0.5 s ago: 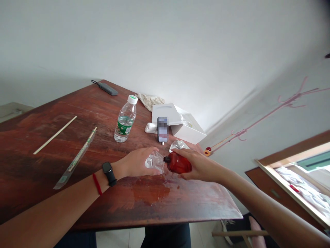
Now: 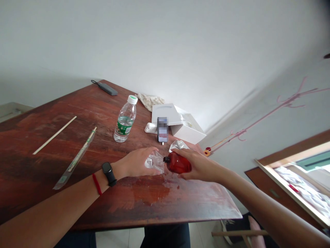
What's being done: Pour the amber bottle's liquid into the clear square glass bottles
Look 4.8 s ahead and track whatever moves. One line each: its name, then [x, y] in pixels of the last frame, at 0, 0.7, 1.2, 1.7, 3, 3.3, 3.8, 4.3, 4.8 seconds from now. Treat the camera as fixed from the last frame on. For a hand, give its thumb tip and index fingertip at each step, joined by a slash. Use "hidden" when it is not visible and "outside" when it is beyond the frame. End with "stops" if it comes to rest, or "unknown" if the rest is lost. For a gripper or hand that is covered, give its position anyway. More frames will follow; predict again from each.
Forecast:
amber round bottle: [178, 163] [179, 163] [178, 163] [179, 163] [178, 163] [177, 163] [172, 165] [171, 153] [174, 153]
clear square glass bottle: [154, 163] [154, 162] [154, 163] [154, 163] [154, 162] [153, 162] [154, 161] [147, 149] [147, 149]
left hand: [160, 175]/[161, 152] [160, 175]/[160, 152] [160, 175]/[160, 152] [160, 175]/[160, 153] [159, 175]/[160, 151] [159, 175]/[160, 152] [156, 172]/[156, 154] [150, 155]/[147, 141] [148, 152]/[149, 140]
right hand: [182, 174]/[171, 156] [182, 175]/[171, 157] [182, 174]/[171, 157] [181, 174]/[171, 158] [182, 173]/[170, 157] [179, 175]/[169, 153] [168, 177]/[171, 152] [164, 159]/[177, 143] [167, 161]/[176, 144]

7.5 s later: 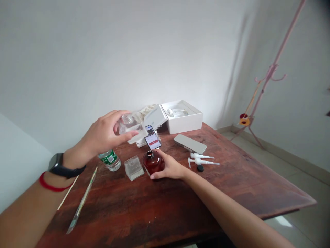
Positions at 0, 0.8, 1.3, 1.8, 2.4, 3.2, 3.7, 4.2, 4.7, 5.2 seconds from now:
amber round bottle: [153, 163] [168, 146] [169, 148] [168, 148] [166, 149] [165, 149] [165, 149] [165, 150] [166, 149] [168, 147]
clear square glass bottle: [129, 123] [165, 181] [164, 178] [164, 179] [164, 179] [164, 179] [164, 179] [165, 179] [165, 178] [158, 170]
left hand: [138, 131]/[132, 116] [170, 195]/[165, 166] [166, 188]/[162, 166] [164, 187]/[161, 166] [165, 189]/[162, 167] [163, 190]/[161, 165] [163, 191]/[161, 166] [164, 192]/[162, 166] [164, 191]/[161, 166] [158, 180]/[153, 159]
right hand: [151, 181]/[149, 153] [159, 154]/[167, 141] [160, 156]/[168, 142] [160, 157]/[166, 142] [159, 159]/[165, 142] [158, 159]/[164, 143] [158, 160]/[164, 143] [158, 159]/[164, 143] [158, 159]/[164, 144] [161, 156]/[167, 141]

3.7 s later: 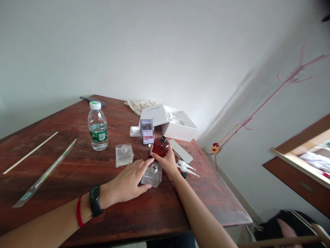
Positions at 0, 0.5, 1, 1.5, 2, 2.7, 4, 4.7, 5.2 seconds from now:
amber round bottle: [160, 147] [160, 148] [161, 147] [164, 146] [164, 146] [164, 146] [165, 146] [171, 160] [172, 165]
clear square glass bottle: [152, 174] [152, 175] [152, 174] [147, 164] [145, 161] [145, 160] [146, 161] stops
left hand: [148, 185]/[155, 161] [148, 186]/[155, 162] [149, 185]/[154, 162] [145, 173]/[148, 153] [142, 169]/[145, 148] [143, 169]/[145, 148] [144, 170]/[145, 147] [145, 172]/[149, 147] [145, 172]/[150, 146]
right hand: [151, 154]/[161, 142] [151, 154]/[160, 142] [151, 154]/[161, 142] [154, 152]/[164, 141] [154, 152]/[165, 141] [154, 152]/[165, 143] [157, 149]/[166, 142] [166, 171]/[171, 149] [169, 180]/[168, 153]

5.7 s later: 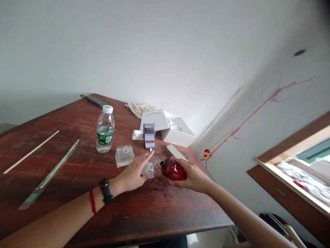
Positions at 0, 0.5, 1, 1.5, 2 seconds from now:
amber round bottle: [174, 170] [174, 167] [173, 165] stops
right hand: [173, 184]/[170, 159] [175, 180]/[169, 158] [177, 177]/[168, 158] stops

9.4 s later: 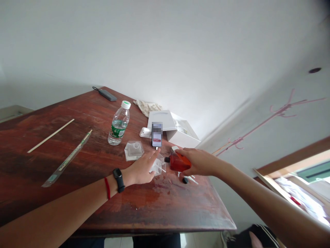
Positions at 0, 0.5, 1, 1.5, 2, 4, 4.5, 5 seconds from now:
right hand: [181, 176]/[177, 160] [180, 176]/[176, 160] [180, 176]/[176, 158] [181, 175]/[174, 155] [180, 173]/[173, 154] [180, 168]/[173, 150] [181, 166]/[172, 149] [181, 164]/[171, 149]

